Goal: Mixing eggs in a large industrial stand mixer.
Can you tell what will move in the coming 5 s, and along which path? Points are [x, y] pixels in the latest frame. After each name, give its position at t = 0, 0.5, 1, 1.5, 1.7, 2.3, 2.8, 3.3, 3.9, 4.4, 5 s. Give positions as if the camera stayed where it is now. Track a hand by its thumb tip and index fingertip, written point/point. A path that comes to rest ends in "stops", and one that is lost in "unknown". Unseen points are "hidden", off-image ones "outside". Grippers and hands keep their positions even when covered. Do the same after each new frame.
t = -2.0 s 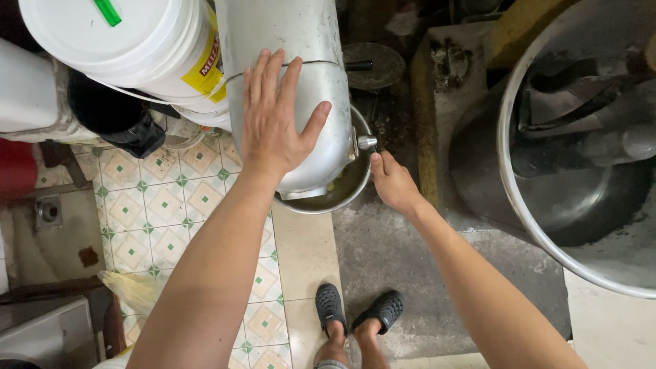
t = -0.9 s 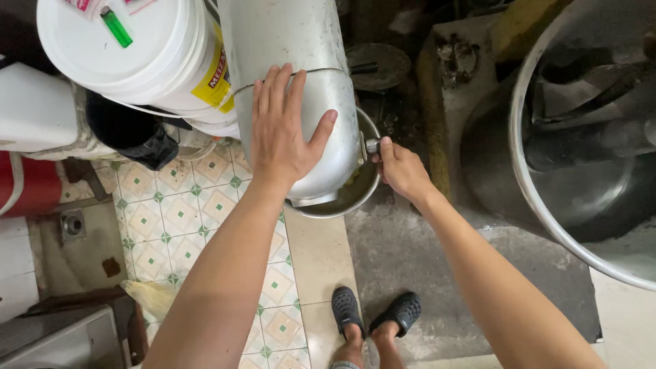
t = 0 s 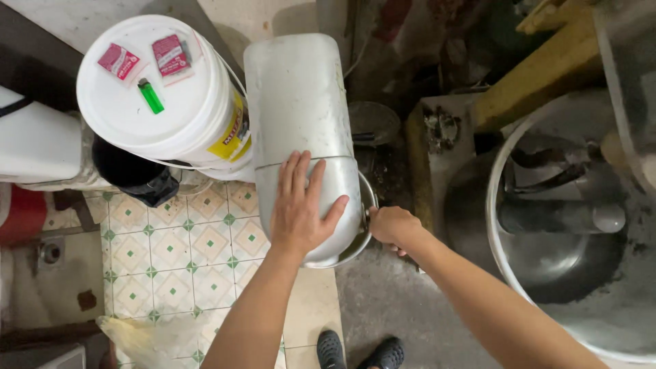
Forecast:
black mixer gear lever: [375, 218] [393, 212] hidden hidden hidden hidden hidden hidden hidden hidden hidden
left hand: [348, 198]/[324, 161] [351, 193]/[327, 155] [336, 187]/[327, 154] outside outside outside outside outside outside outside outside
right hand: [372, 211]/[383, 235] [384, 211]/[392, 223] [531, 291]/[525, 305] outside outside outside outside outside outside outside outside

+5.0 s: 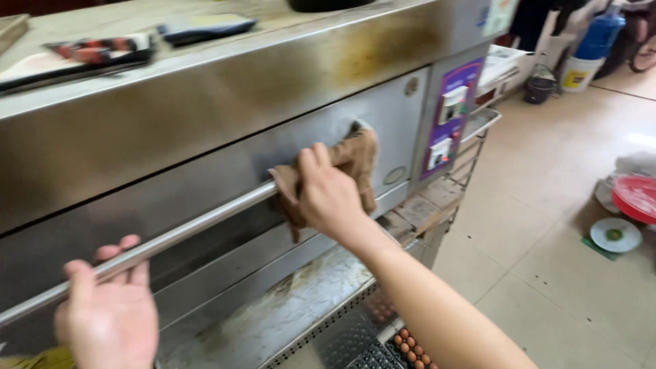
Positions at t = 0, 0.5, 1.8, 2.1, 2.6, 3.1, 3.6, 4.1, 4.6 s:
steel oven door with bar handle: [200, 231] [319, 228] [319, 228] [319, 228] [319, 228] [319, 228] hidden hidden hidden
brown cloth: [328, 176] [323, 191] hidden hidden hidden hidden hidden hidden hidden
left hand: [67, 269]/[91, 263] [177, 324]/[167, 315] outside outside unknown
right hand: [290, 177]/[307, 165] [432, 236]/[428, 198] outside outside unknown

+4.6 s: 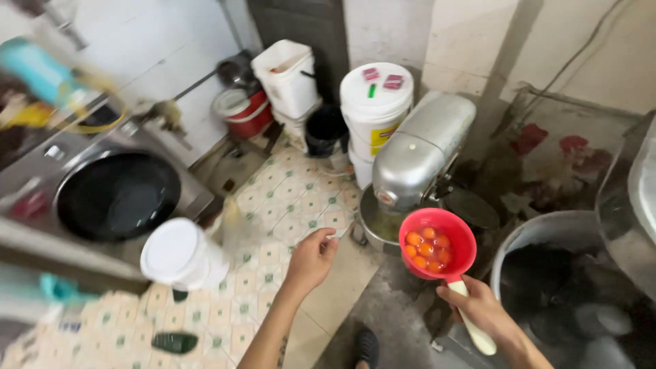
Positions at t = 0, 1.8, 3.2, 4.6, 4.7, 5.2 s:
black mixer gear lever: [435, 193] [435, 193] [435, 193] [421, 178] [422, 179] [407, 197]
red plastic scoop with white handle: [437, 245] [397, 294] [366, 256] stops
right hand: [442, 290]/[443, 290] [380, 301]/[379, 305] [411, 228]/[411, 233] [419, 167]/[412, 171] [420, 168]/[413, 174] [405, 195]/[394, 202]

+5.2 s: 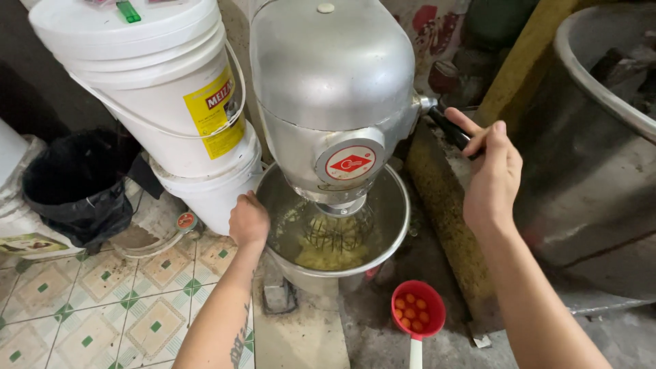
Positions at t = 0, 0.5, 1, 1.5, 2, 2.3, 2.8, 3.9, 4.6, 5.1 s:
black mixer gear lever: [453, 131] [446, 136] [446, 136] [446, 136] [435, 128] [433, 138] hidden [406, 128] stops
red plastic scoop with white handle: [418, 309] [418, 309] [418, 309] [418, 309] [418, 309] [418, 309] [409, 313] [441, 211] [414, 193] [413, 189]
left hand: [250, 192]/[253, 205] [252, 197]/[255, 212] [253, 198]/[257, 212] [253, 199]/[255, 212] [246, 193]/[249, 207] [250, 197]/[253, 211] [240, 190]/[242, 202] [240, 182]/[243, 193] stops
right hand: [503, 116]/[466, 155] [433, 53]/[395, 76] [426, 41]/[395, 58] [435, 64]/[416, 81] [425, 136]/[432, 133] [422, 145]/[432, 125] [407, 343]/[419, 355] [471, 270]/[458, 263] [448, 239]/[437, 240] [449, 233]/[437, 235]

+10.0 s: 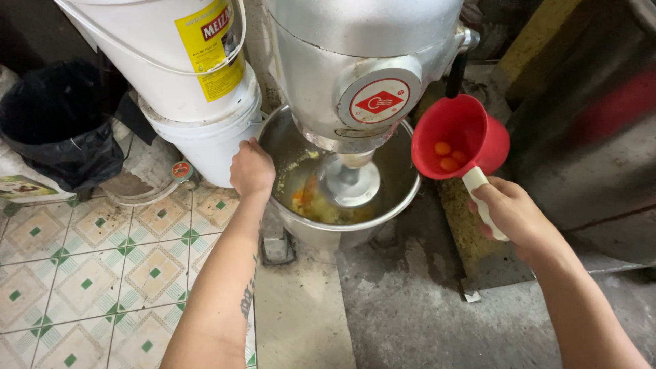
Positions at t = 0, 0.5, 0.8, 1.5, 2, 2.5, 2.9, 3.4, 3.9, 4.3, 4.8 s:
right hand: [481, 192]/[466, 194] [482, 194]/[469, 199] [482, 193]/[470, 201] [482, 192]/[469, 199] [480, 188]/[465, 195] [481, 197]/[462, 192] [477, 198]/[458, 181] [468, 194]/[464, 177] [465, 192]/[460, 175] [464, 191]/[461, 176] [463, 194]/[459, 180]

